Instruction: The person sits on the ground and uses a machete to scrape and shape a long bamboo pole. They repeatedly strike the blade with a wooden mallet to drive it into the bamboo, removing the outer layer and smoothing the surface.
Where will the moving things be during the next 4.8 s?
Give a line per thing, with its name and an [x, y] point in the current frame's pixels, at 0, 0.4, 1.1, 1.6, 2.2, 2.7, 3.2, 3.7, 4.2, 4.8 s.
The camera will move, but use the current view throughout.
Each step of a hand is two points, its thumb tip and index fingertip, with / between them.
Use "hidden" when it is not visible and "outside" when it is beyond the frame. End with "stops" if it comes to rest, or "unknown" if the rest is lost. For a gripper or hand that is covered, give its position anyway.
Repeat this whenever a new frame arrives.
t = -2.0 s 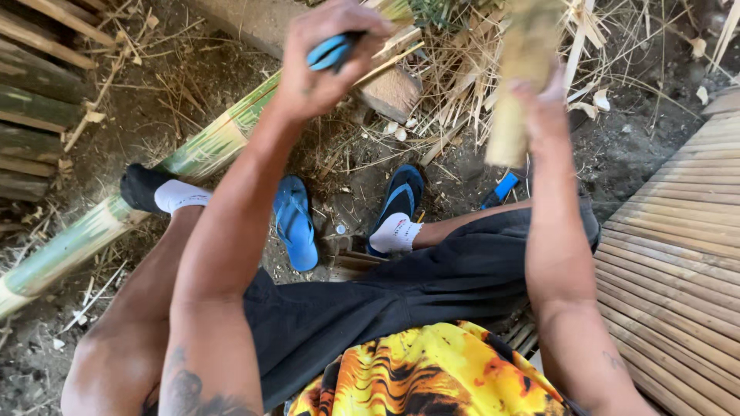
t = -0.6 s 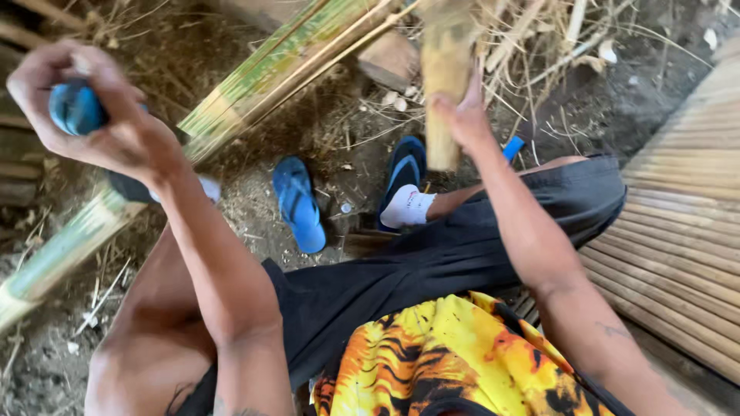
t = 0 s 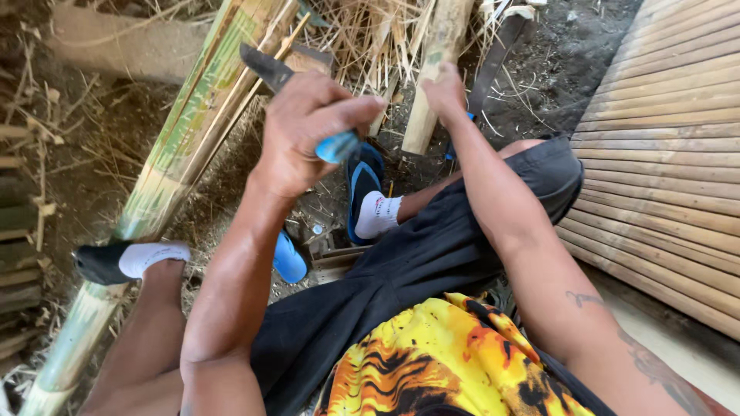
wooden mallet: [439, 64] [437, 57] [430, 38] stops
machete with light blue and black handle: [283, 83] [538, 59] [520, 128] [456, 90] [552, 117] [580, 137] [518, 117] [421, 84] [433, 29] [252, 34]
machete with deep blue handle: [483, 81] [483, 81] [483, 81] [483, 81] [548, 109] hidden hidden hidden hidden hidden
yellow pencil: [390, 190] [390, 190] [390, 190] [390, 190] [390, 190] [390, 190] [390, 190] [389, 145] [388, 78] hidden
left hand: [372, 118]/[381, 107] [505, 193]/[576, 177] [524, 143]/[540, 120] [464, 90]/[464, 73] [404, 99]/[403, 86] unknown
right hand: [422, 81]/[443, 64] [552, 86]/[526, 66] [494, 149]/[500, 152] [440, 120]/[453, 120] [527, 139]/[542, 138] [544, 169]/[557, 169] [509, 131]/[522, 125] [472, 131]/[486, 115] [468, 82]/[488, 60] [370, 86]/[396, 58]

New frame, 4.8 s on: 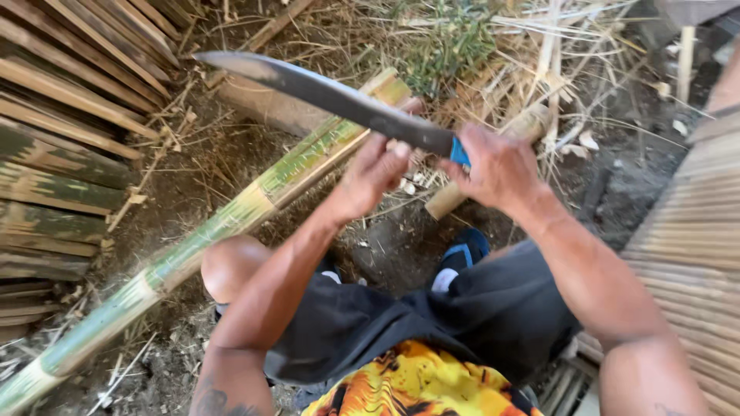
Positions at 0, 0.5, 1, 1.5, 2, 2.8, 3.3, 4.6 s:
left hand: [407, 150]/[413, 106] [414, 150]/[411, 107] [411, 148]/[414, 119] [416, 149]/[421, 121] [419, 151]/[420, 118] [421, 153]/[407, 108] [416, 147]/[420, 127] [419, 151]/[423, 116]

